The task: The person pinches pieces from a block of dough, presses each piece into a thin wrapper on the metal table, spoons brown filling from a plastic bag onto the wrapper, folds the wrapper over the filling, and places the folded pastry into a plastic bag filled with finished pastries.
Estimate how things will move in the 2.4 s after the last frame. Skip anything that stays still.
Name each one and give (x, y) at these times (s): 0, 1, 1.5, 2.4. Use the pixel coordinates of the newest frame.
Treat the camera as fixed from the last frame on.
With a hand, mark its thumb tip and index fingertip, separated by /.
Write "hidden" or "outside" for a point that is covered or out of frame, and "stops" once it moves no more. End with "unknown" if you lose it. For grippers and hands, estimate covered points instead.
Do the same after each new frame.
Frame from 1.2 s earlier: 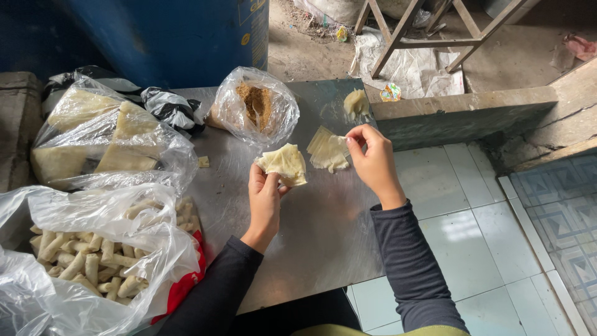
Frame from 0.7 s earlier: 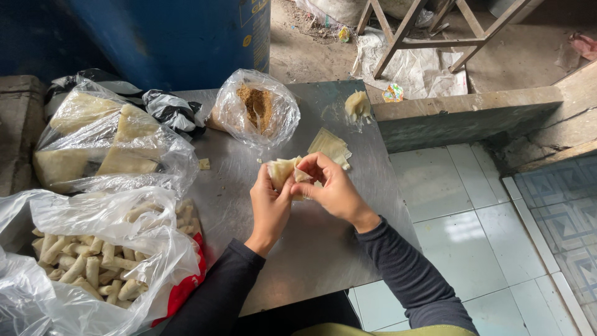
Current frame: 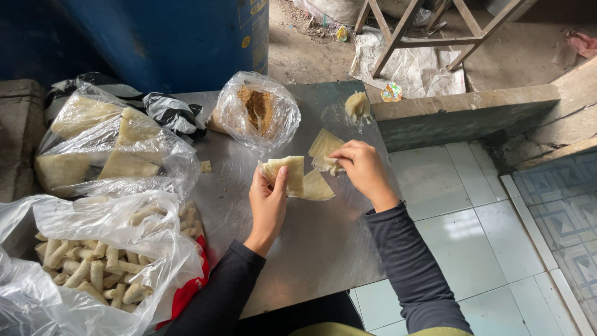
stack of pale yellow wrappers: (285, 174) (286, 175) (275, 167) (271, 167)
thin pale wrapper: (316, 188) (316, 188) (305, 191) (353, 137)
left hand: (283, 169)/(283, 168) (285, 168)/(285, 168) (270, 163)/(271, 163) (269, 163)/(269, 162)
right hand: (339, 159)/(332, 153) (329, 160)/(330, 156) (303, 201)/(304, 184) (352, 143)/(350, 142)

